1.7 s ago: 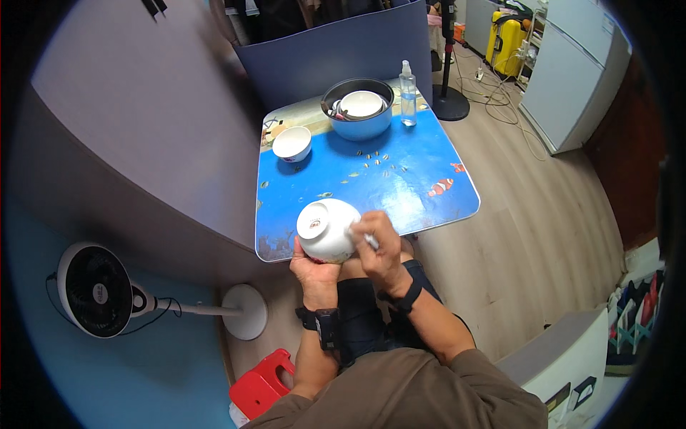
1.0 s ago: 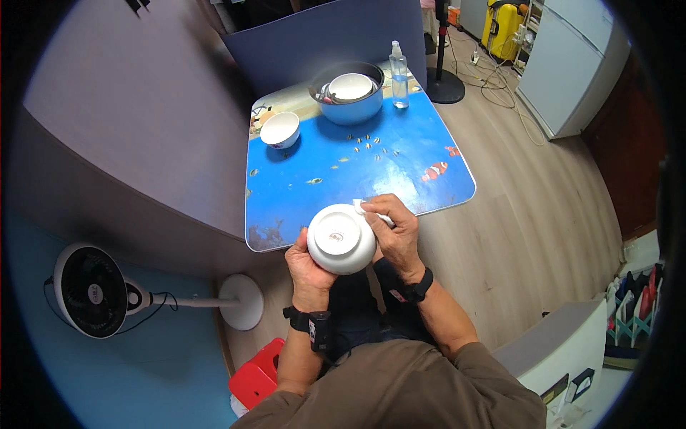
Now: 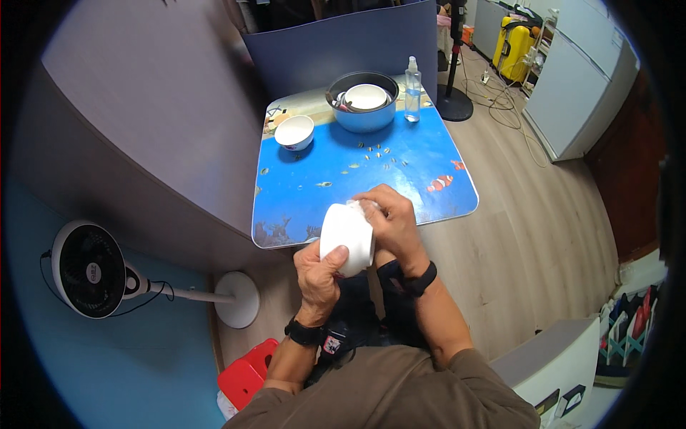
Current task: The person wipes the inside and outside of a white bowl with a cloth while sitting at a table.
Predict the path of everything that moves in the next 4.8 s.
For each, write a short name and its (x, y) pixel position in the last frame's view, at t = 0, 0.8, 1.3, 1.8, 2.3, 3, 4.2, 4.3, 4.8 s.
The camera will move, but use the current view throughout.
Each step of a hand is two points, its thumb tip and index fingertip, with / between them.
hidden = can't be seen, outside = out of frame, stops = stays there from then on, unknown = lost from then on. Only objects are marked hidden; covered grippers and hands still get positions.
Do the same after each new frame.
white bowl with pink flower print: (346, 238) (342, 225) (356, 240) (356, 232) (367, 248) (349, 252) (355, 255) (351, 252) (350, 246)
crumpled white cloth: (364, 208) (392, 238) (390, 213) (397, 228) hidden hidden (355, 261) (353, 267) (346, 237)
left hand: (339, 241)/(351, 235) (315, 225)/(327, 217) (320, 230)/(337, 218) (366, 259)/(352, 261) (367, 285)/(363, 277) (311, 247)/(338, 230) (333, 246)/(346, 234) (334, 244)/(341, 230) (325, 236)/(338, 223)
right hand: (365, 201)/(357, 197) (396, 233)/(390, 227) (392, 217)/(388, 210) (411, 212)/(395, 208) (396, 239)/(380, 231) (376, 238)/(368, 232) (363, 256)/(361, 248) (355, 262)/(353, 252) (347, 228)/(348, 220)

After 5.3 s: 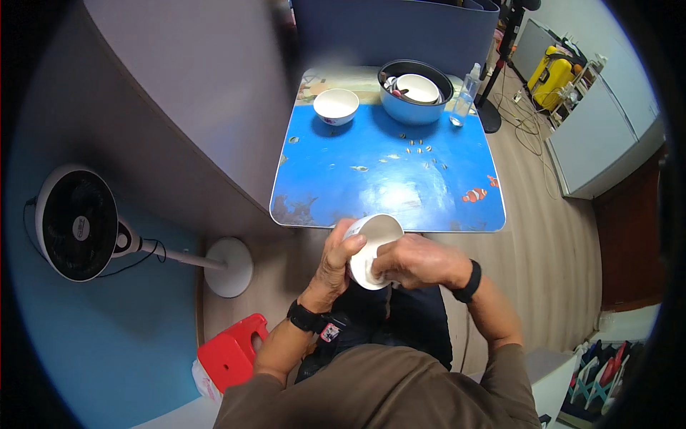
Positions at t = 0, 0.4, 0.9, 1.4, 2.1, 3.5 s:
white bowl with pink flower print: (374, 250) (368, 256) (359, 237) (373, 243) stops
crumpled white cloth: (374, 268) (368, 258) (360, 243) (354, 270) (364, 261) (367, 269)
left hand: (354, 232)/(364, 223) (348, 231)/(365, 223) (336, 226)/(348, 214) (344, 222)/(362, 219) (356, 230)/(364, 221) (363, 230)/(366, 221)
right hand: (390, 277)/(381, 271) (370, 253)/(359, 241) (366, 236)/(356, 225) (363, 269)/(350, 262) (376, 260)/(375, 257) (377, 269)/(370, 265)

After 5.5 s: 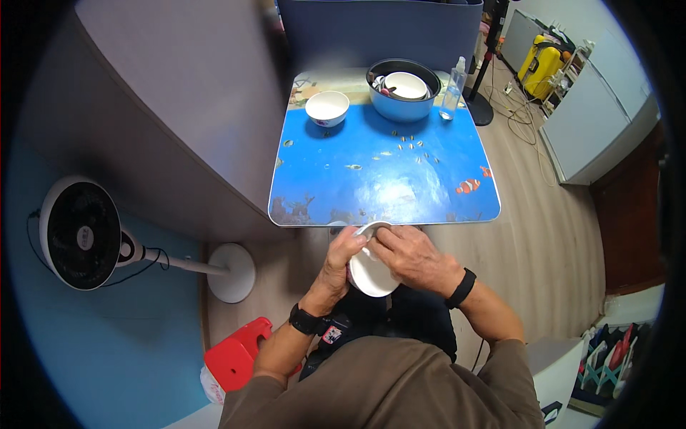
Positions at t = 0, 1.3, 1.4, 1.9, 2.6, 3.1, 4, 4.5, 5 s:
white bowl with pink flower print: (373, 261) (385, 289) (386, 286) (373, 265) (367, 249) (367, 245) (367, 263) (384, 249) (396, 267)
crumpled white cloth: (370, 238) (386, 240) (390, 239) (400, 240) (394, 257) (404, 255) (405, 261) (429, 237) (413, 231)
left hand: (359, 235)/(371, 231) (388, 262)/(395, 260) (388, 258)/(396, 258) (376, 248)/(388, 244) (338, 216)/(354, 219) (352, 216)/(350, 216) (396, 268)/(392, 252) (374, 238)/(373, 220) (395, 263)/(396, 237)
right hand: (384, 258)/(374, 246) (392, 241)/(380, 243) (389, 243)/(377, 245) (399, 240)/(388, 235) (388, 255)/(383, 253) (404, 258)/(400, 258) (404, 265)/(412, 266) (433, 241)/(426, 227) (421, 233)/(415, 228)

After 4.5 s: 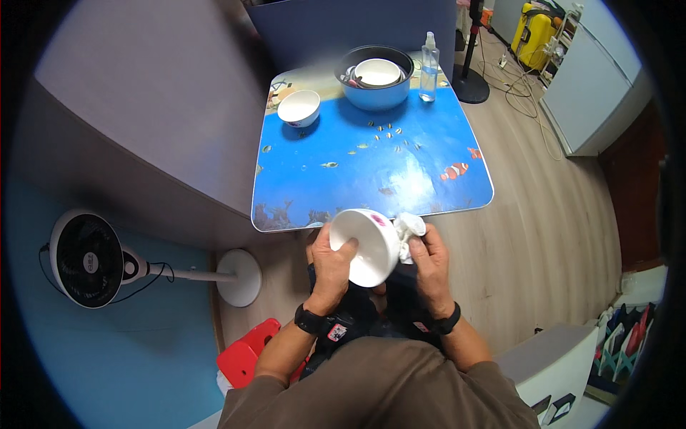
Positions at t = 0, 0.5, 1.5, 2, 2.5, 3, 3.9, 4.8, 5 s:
white bowl with pink flower print: (364, 247) (378, 265) (390, 290) (393, 284) (374, 261) (373, 270) (369, 272) (369, 272) (356, 262)
crumpled white cloth: (407, 233) (385, 229) (395, 254) (405, 254) (418, 245) (402, 258) (383, 253) (374, 241) (371, 239)
left hand: (353, 237)/(350, 218) (376, 261)/(376, 234) (393, 283)/(401, 277) (374, 282)/(384, 280) (374, 278)/(378, 259) (375, 283)/(380, 267) (376, 279)/(379, 266) (373, 287)/(375, 278) (364, 276)/(367, 267)
right hand: (411, 237)/(404, 222) (394, 230)/(388, 225) (399, 241)/(388, 256) (402, 235)/(404, 256) (426, 237)/(417, 236) (403, 266)/(397, 251) (383, 255)/(386, 238) (377, 241)/(375, 237) (359, 281)/(357, 274)

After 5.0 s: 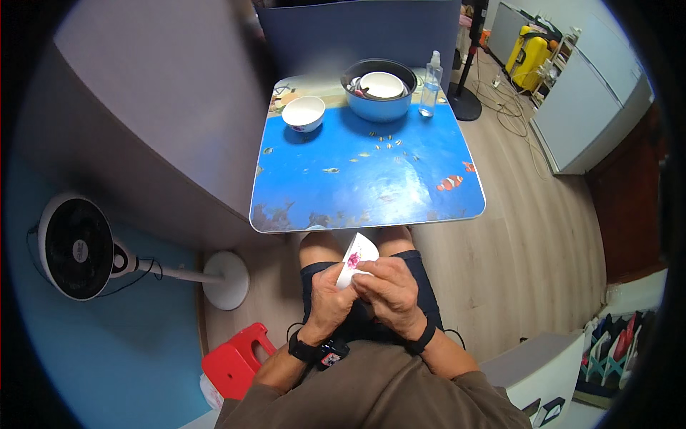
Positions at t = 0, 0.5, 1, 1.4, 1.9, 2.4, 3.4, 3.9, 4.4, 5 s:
white bowl with pink flower print: (358, 263) (360, 261) (355, 257) (371, 256) (367, 279) (351, 286) (337, 265) (336, 266) (344, 279) (357, 294)
crumpled white cloth: (373, 241) (368, 235) (358, 238) (367, 239) (376, 239) (356, 270) (342, 235) (340, 236) (346, 266) (368, 287)
left hand: (366, 276)/(368, 268) (366, 274)/(369, 264) (361, 270)/(364, 260) (373, 276)/(375, 265) (364, 272)/(371, 261) (357, 296)/(361, 283) (343, 278)/(347, 271) (345, 282)/(345, 273) (352, 287)/(356, 275) (360, 307)/(363, 301)
right hand: (362, 280)/(361, 273) (370, 248)/(367, 236) (366, 238)/(361, 224) (388, 221)/(369, 215) (382, 238)/(372, 225) (367, 269)/(357, 254) (349, 239)/(339, 225) (353, 240)/(341, 226) (362, 270)/(353, 254) (373, 293)/(363, 276)

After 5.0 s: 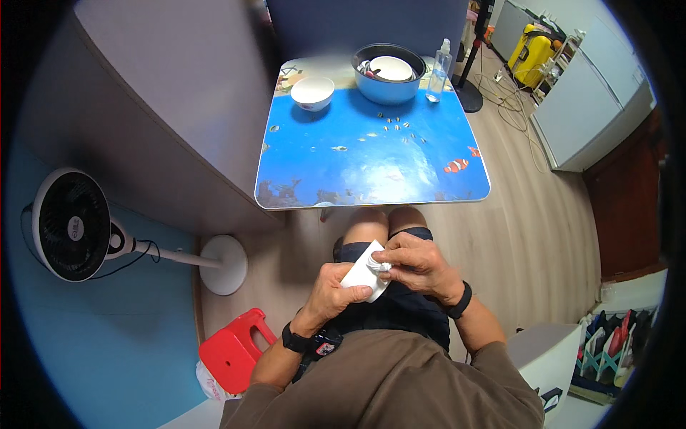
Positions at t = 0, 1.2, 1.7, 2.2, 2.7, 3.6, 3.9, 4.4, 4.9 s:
white bowl with pink flower print: (367, 272) (377, 249) (378, 261) (379, 257) (380, 255) (386, 259) (370, 243) (367, 234) (376, 235)
crumpled white cloth: (379, 265) (371, 216) (387, 217) (382, 218) (373, 272) (392, 221) (380, 250) (383, 244) (383, 254)
left hand: (370, 286)/(373, 280) (378, 273)/(378, 263) (378, 256)/(384, 253) (385, 281)/(377, 274) (385, 277)/(379, 273) (388, 259)/(391, 264) (373, 251)/(379, 249) (372, 248)/(372, 239) (379, 253)/(379, 249)
right hand: (384, 272)/(375, 253) (380, 220)/(372, 212) (394, 212)/(382, 207) (389, 217)/(382, 211) (376, 281)/(373, 268) (398, 217)/(384, 214) (382, 250)/(380, 235) (386, 241)/(382, 229) (388, 250)/(383, 238)

